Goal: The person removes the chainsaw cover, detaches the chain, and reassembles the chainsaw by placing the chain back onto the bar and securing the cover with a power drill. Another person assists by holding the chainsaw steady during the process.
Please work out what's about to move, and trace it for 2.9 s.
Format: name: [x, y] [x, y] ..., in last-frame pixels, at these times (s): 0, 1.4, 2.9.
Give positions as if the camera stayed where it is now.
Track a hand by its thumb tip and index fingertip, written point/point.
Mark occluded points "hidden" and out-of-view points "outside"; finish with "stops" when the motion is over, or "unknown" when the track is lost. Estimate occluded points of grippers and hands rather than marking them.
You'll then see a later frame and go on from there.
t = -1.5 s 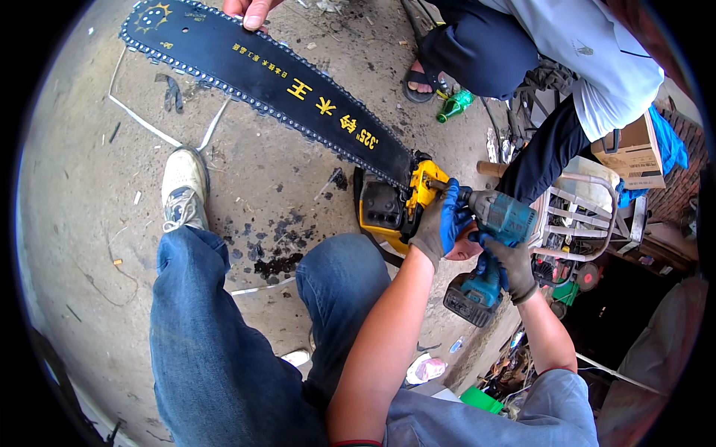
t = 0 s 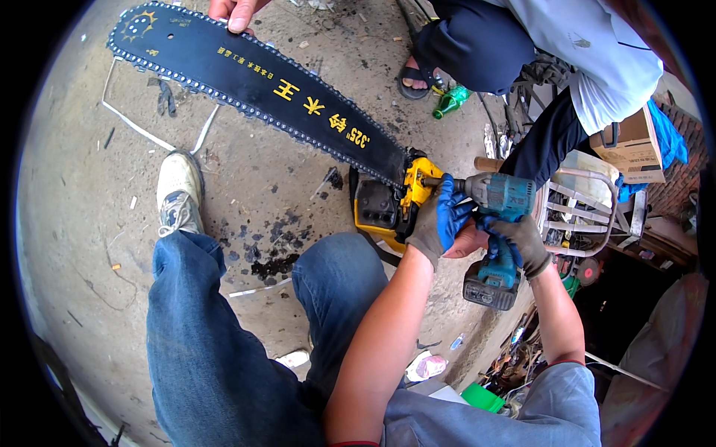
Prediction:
left hand: [447, 177]/[466, 187] [445, 176]/[465, 184] [436, 165]/[452, 165]

